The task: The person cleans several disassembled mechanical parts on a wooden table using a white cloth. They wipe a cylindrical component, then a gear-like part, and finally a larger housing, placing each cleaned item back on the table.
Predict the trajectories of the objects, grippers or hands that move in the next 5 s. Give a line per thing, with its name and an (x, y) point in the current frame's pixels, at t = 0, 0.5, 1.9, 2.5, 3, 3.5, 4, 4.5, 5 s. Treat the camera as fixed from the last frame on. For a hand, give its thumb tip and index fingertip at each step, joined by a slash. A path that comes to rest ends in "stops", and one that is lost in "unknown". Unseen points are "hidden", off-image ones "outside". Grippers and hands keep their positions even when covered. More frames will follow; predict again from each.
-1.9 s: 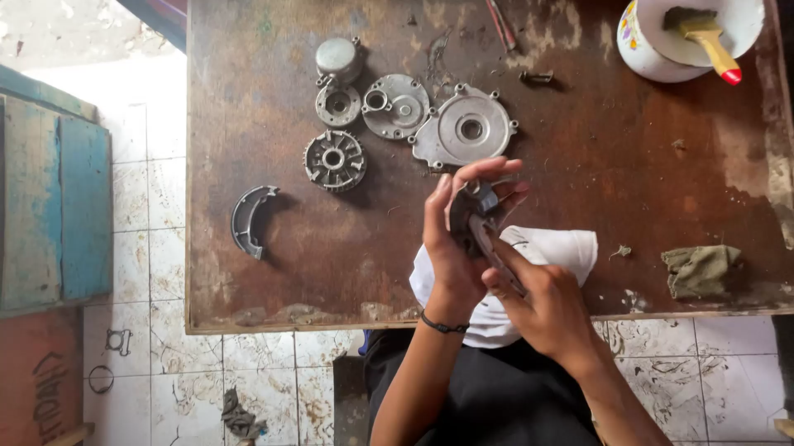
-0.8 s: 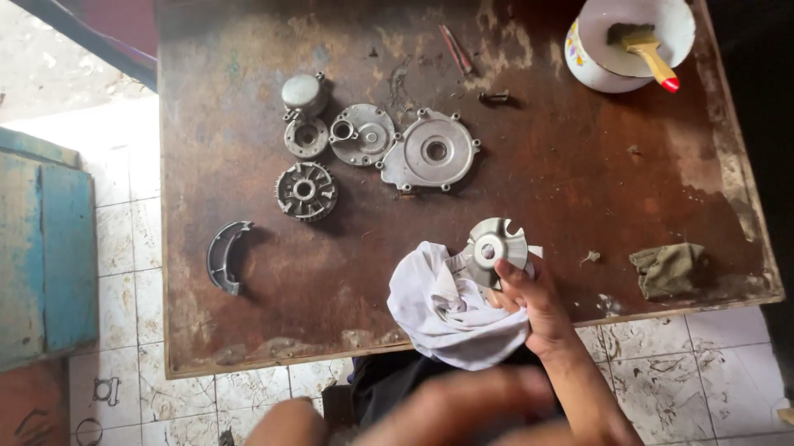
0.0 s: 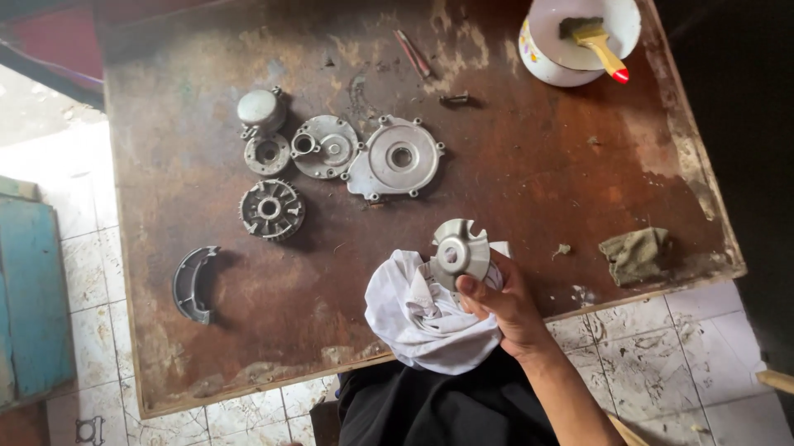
round notched metal plate: (458, 251) (398, 265) (379, 251) (380, 254) (380, 256) (382, 256) (374, 249) hidden hidden
white cloth: (424, 312) (451, 307) (457, 269) (434, 274) (431, 265) (415, 301) (425, 266) (410, 256) (411, 256)
left hand: (392, 260)/(412, 203) (356, 244)/(413, 201) (318, 244)/(368, 186) (377, 234)/(427, 181) (329, 233)/(385, 174) (313, 243)/(365, 187) (323, 238)/(374, 186) (330, 232)/(388, 176) (340, 232)/(396, 180)
right hand: (462, 284)/(458, 278) (421, 262)/(434, 232) (471, 268)/(476, 252) (420, 260)/(437, 239) (408, 218)/(425, 208) (401, 307)/(410, 284) (409, 245)/(426, 235) (395, 296)/(395, 257) (405, 280)/(407, 252)

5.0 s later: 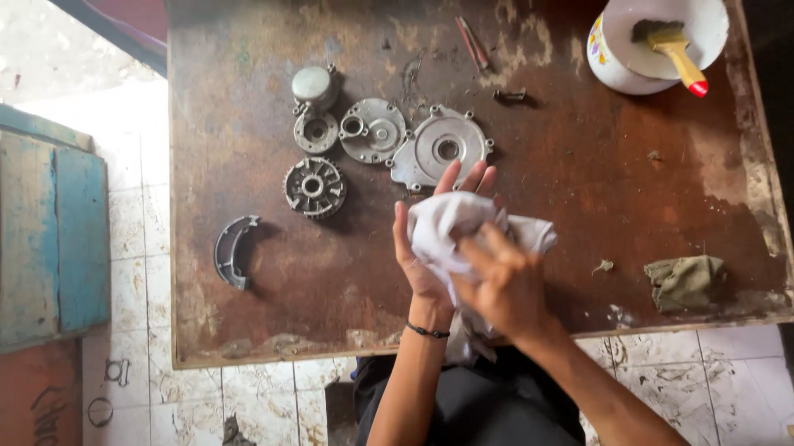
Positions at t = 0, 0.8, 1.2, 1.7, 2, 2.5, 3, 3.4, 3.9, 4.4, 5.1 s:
round notched metal plate: hidden hidden (425, 201) (417, 202) (418, 204) (419, 211) (428, 227) (466, 245) (455, 205) (458, 250) (453, 229)
white cloth: (459, 242) (460, 243) (474, 226) (472, 240) (474, 240) (475, 262) (480, 269) (493, 248) (457, 260) (496, 238) (478, 249)
left hand: (395, 207)/(456, 163) (377, 193)/(451, 143) (382, 171)/(461, 119) (349, 182)/(416, 121) (352, 184)/(415, 125) (356, 188)/(417, 132) (389, 195)/(434, 147) (466, 194)/(511, 166) (418, 174)/(484, 138) (433, 196)/(483, 150) (426, 199)/(476, 152)
right hand: (449, 265)/(456, 237) (453, 252)/(459, 221) (475, 199)/(482, 178) (469, 295)/(465, 278) (470, 297)/(465, 273) (499, 269)/(495, 240) (487, 286)/(487, 257) (507, 219)/(504, 203) (454, 286)/(456, 258) (494, 229)/(500, 203) (487, 242)/(487, 218)

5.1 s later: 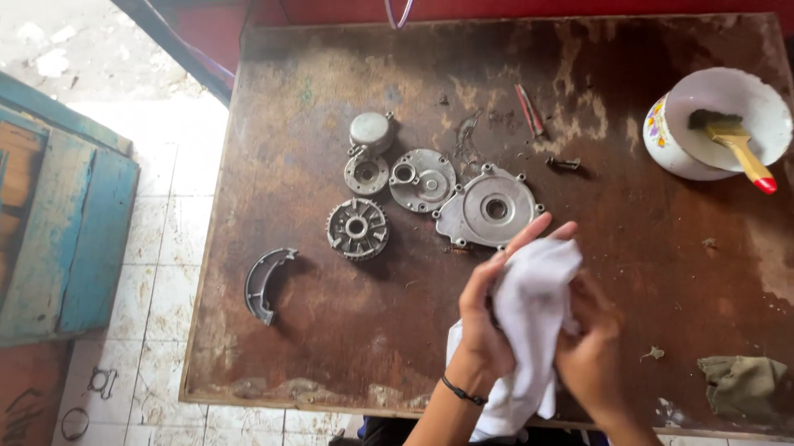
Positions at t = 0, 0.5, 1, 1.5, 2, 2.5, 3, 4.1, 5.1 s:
round notched metal plate: (517, 288) (515, 272) (504, 283) (512, 288) (541, 266) (693, 240) (716, 241) (568, 230) (589, 246)
white cloth: (531, 310) (503, 333) (545, 318) (553, 328) (552, 316) (608, 282) (623, 295) (570, 311) (556, 311)
left hand: (496, 255)/(546, 215) (489, 255)/(542, 218) (473, 259)/(532, 207) (473, 271)/(513, 198) (507, 255)/(520, 214) (564, 351)/(555, 297) (521, 320)/(541, 296) (550, 250)/(546, 244) (509, 273)/(519, 268)
right hand: (541, 305)/(544, 280) (522, 354)/(528, 320) (554, 328)/(558, 301) (554, 335)/(560, 304) (553, 320)/(569, 290) (683, 257)/(678, 236) (723, 257)/(681, 225) (586, 272)/(594, 255) (605, 281)/(597, 268)

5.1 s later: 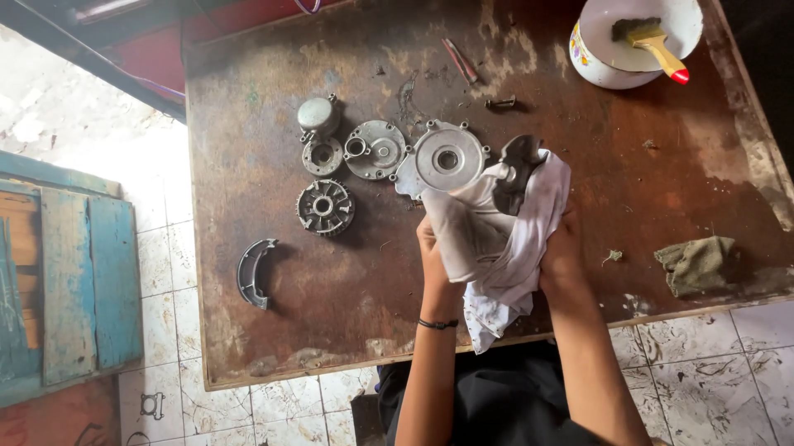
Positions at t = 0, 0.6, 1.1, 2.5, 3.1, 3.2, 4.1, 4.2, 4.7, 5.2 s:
round notched metal plate: (515, 171) (459, 225) (433, 203) (451, 224) (453, 229) (478, 228) (437, 233) (436, 232) (440, 233) (432, 236)
white cloth: (502, 238) (504, 250) (473, 248) (520, 278) (500, 264) (498, 276) (485, 287) (485, 289) (489, 290) (476, 294)
left hand: (456, 215)/(465, 209) (426, 206)/(462, 187) (399, 202)/(442, 172) (422, 209)/(460, 182) (424, 221)/(457, 188) (453, 224)/(484, 197) (412, 216)/(442, 194) (406, 218)/(433, 195) (415, 215)/(441, 191) (412, 219)/(441, 197)
right hand: (535, 199)/(526, 189) (538, 197)/(522, 182) (477, 252)/(472, 231) (516, 243)/(499, 237) (516, 228)/(525, 212) (512, 235)/(512, 210) (467, 269)/(473, 248) (474, 250)/(483, 233) (475, 276)/(465, 233) (474, 289)/(455, 248)

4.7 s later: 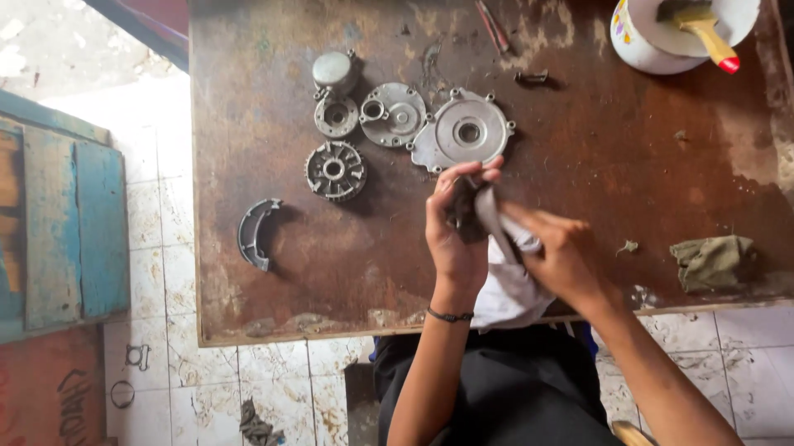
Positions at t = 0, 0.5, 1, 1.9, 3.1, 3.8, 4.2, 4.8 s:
left hand: (440, 187)/(471, 163) (438, 191)/(472, 170) (434, 192)/(467, 173) (415, 184)/(464, 170) (443, 183)/(493, 163) (433, 183)/(504, 164) (423, 184)/(493, 160) (391, 185)/(447, 160)
right hand: (493, 257)/(487, 212) (492, 270)/(479, 225) (501, 267)/(482, 225) (508, 291)/(474, 247) (502, 248)/(495, 210) (503, 260)/(490, 225) (510, 234)/(501, 197) (497, 274)/(481, 238)

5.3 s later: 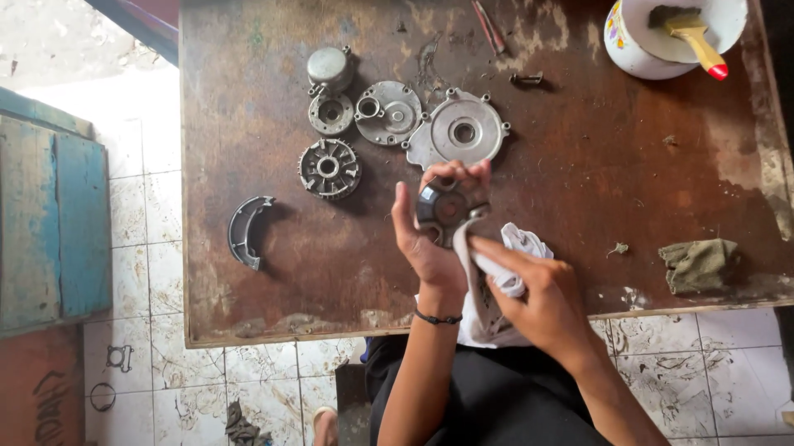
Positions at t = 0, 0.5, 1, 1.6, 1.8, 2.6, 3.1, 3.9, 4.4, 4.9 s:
round notched metal plate: (449, 209) (454, 216) (466, 218) (463, 211) (463, 218) (442, 217) (451, 215) (465, 224) (443, 214) (465, 211)
white cloth: (496, 282) (500, 290) (496, 277) (495, 272) (494, 280) (494, 283) (493, 270) (510, 295) (541, 267) (573, 240)
left hand: (395, 185)/(445, 176) (402, 195)/(452, 188) (407, 197)/(461, 191) (410, 194)/(465, 188) (400, 195)/(457, 187) (398, 196)/(446, 210) (415, 196)/(445, 213) (414, 192)/(447, 208) (397, 191)/(432, 203) (410, 190)/(472, 181)
right hand: (483, 282)/(471, 239) (496, 285)/(486, 241) (498, 287)/(486, 228) (493, 270)/(482, 218) (491, 287)/(479, 231) (486, 313)/(465, 256) (494, 285)/(481, 237) (515, 301)/(497, 262) (578, 280)/(567, 247) (568, 271)/(613, 190)

